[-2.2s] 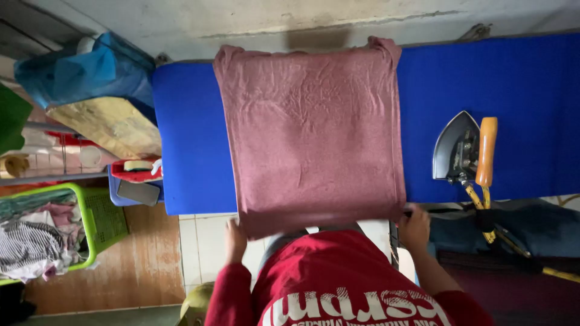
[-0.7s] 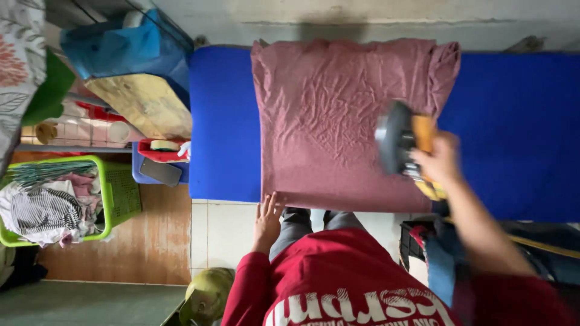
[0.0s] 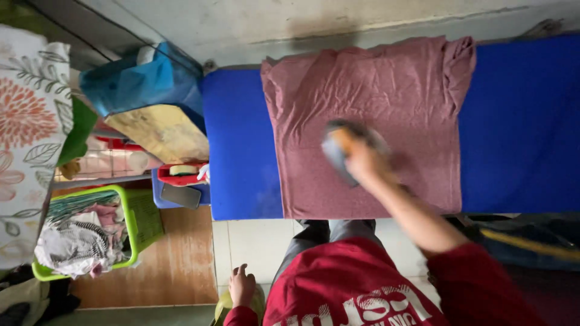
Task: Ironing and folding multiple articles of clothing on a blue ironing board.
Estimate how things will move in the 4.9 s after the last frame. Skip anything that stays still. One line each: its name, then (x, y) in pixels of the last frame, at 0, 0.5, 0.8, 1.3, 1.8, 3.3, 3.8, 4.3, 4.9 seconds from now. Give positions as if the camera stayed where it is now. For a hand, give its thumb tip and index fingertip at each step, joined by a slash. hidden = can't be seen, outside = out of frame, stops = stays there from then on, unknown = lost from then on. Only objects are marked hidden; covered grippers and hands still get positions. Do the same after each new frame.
dusty pink t-shirt: (372, 122) (372, 122) (372, 122) (372, 122) (350, 213) (344, 145) (332, 139) (314, 156) (293, 153)
steam iron with wooden handle: (352, 152) (394, 161) (300, 218) (411, 148) (478, 224) hidden (485, 89) stops
left hand: (250, 276)/(246, 264) (265, 253)/(264, 243) (245, 230)/(241, 221) (254, 223)/(237, 209) (253, 224)/(251, 221) (236, 122)/(226, 117) (189, 147)/(175, 143) (325, 111)/(325, 102) (335, 106)/(343, 93)
right hand: (349, 156)/(355, 150) (404, 167)/(405, 166) (301, 231)/(298, 229) (420, 153)/(437, 137) (435, 225)/(450, 224) unknown

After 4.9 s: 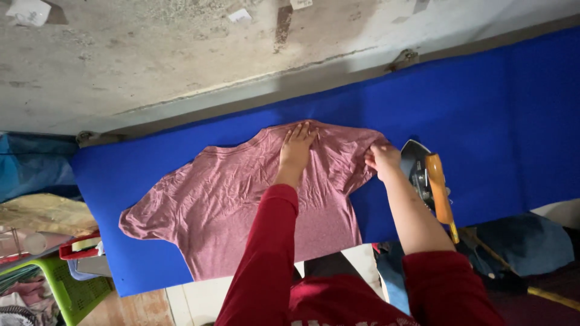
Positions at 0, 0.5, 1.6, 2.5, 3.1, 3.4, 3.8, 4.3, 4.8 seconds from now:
dusty pink t-shirt: (258, 195) (255, 197) (249, 198) (255, 177) (300, 176) stops
steam iron with wooden handle: (424, 181) (424, 181) (424, 181) (424, 181) (424, 181) (477, 250) outside outside outside
left hand: (307, 140)/(316, 126) (305, 141)/(315, 127) (294, 141)/(303, 123) (350, 127)/(359, 110) (332, 170)/(346, 152) (275, 240)/(287, 223) (263, 262)/(273, 238) (262, 267)/(270, 247) (219, 229)/(205, 217)
right hand: (374, 141)/(374, 143) (382, 154)/(393, 142) (373, 136)/(375, 132) (361, 156)/(365, 140) (420, 178)/(441, 162) (475, 230)/(494, 236) (458, 221)/(472, 219) (478, 217)/(500, 217) (356, 258)/(359, 250)

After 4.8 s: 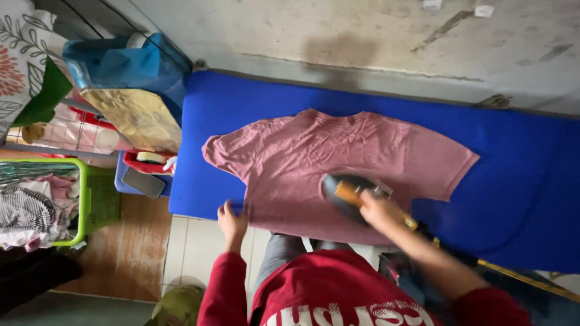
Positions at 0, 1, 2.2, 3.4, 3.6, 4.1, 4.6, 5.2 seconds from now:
dusty pink t-shirt: (326, 172) (326, 198) (311, 177) (314, 164) (314, 164) (314, 164) (332, 161) (333, 128)
steam iron with wooden handle: (355, 197) (312, 153) (342, 162) (257, 183) (243, 145) (240, 214) (436, 150) (472, 151)
left hand: (241, 205)/(227, 196) (219, 174)/(224, 180) (228, 193)/(224, 199) (211, 170)/(203, 174) (197, 216)/(196, 219) (194, 302)/(192, 305) (230, 211)/(223, 202) (253, 160)/(249, 155)
right hand: (365, 202)/(367, 196) (320, 158)/(325, 151) (359, 170)/(364, 169) (274, 188)/(266, 182) (264, 158)/(259, 150) (254, 216)/(248, 213) (441, 165)/(461, 151) (473, 174)/(492, 170)

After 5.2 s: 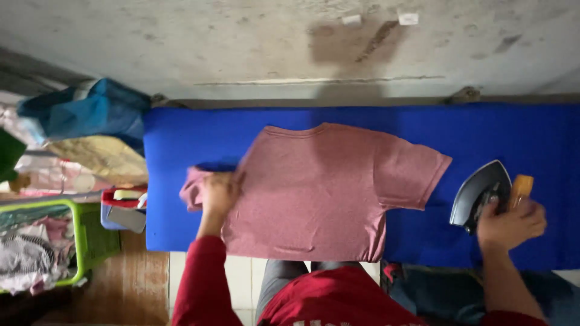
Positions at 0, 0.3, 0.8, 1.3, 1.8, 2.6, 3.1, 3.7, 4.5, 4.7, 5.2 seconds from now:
dusty pink t-shirt: (306, 192) (334, 205) (337, 240) (370, 274) (327, 313) outside outside outside outside outside outside
steam iron with wooden handle: (489, 197) (504, 263) (504, 263) (504, 263) (504, 263) (504, 263) (504, 263) (504, 263) (509, 183) (482, 155) (463, 163)
left hand: (234, 185)/(229, 179) (278, 239)/(279, 231) (304, 278)/(299, 261) (292, 294)/(291, 286) (280, 315)/(282, 315) (473, 261)/(485, 261) outside (397, 226)/(400, 219) (408, 152)/(417, 145) (396, 133)/(408, 117) (387, 145)/(391, 131)
right hand: (489, 199)/(512, 198) (412, 175)/(419, 157) (399, 202)/(406, 191) (434, 270)/(444, 261) outside unknown

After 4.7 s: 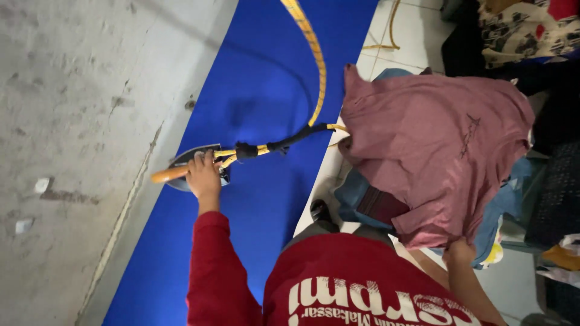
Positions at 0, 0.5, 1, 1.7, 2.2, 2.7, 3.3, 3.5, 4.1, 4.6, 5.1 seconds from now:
dusty pink t-shirt: (435, 152) (435, 147) (418, 144) (419, 149) (429, 105) (478, 82) (414, 160) (418, 166) (415, 149) (429, 132) (446, 127)
steam iron with wooden handle: (195, 168) (213, 168) (231, 161) (250, 166) (250, 166) (250, 166) (250, 166) (250, 166) (237, 163) (225, 180) (232, 175)
left hand: (221, 164)/(210, 150) (232, 170)/(220, 165) (244, 176)/(226, 168) (351, 171)/(353, 172) (357, 98)/(349, 93) (331, 74)/(338, 69) (330, 182)/(330, 179) (327, 188)/(327, 185) (235, 171)/(231, 160) (224, 195)/(215, 179) (231, 197)/(223, 178)
right hand: (462, 234)/(465, 233) (438, 223)/(435, 222) (431, 223)/(428, 221) (458, 229)/(462, 220) (542, 135)/(533, 128) outside (474, 252)/(472, 249) (493, 264)/(490, 264) (403, 208)/(403, 200) (376, 154)/(371, 145) (332, 180)/(332, 171)

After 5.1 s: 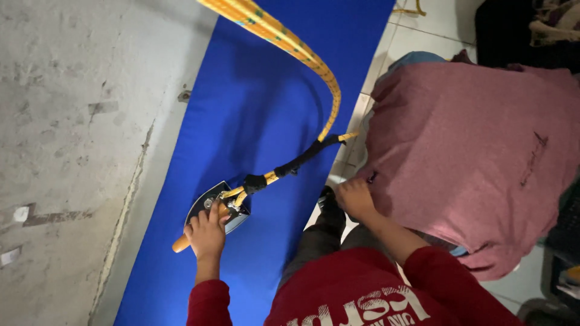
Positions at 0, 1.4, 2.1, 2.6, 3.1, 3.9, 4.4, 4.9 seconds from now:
dusty pink t-shirt: (467, 158) (458, 145) (458, 145) (458, 145) (458, 145) (458, 145) (458, 145) hidden
steam iron with wooden handle: (216, 213) hidden hidden hidden (242, 178) stops
pale pastel floral garment: outside outside outside outside outside outside outside (244, 323)
right hand: (333, 203)/(333, 191) outside outside outside outside outside (292, 225)/(262, 214) (151, 240)/(117, 210)

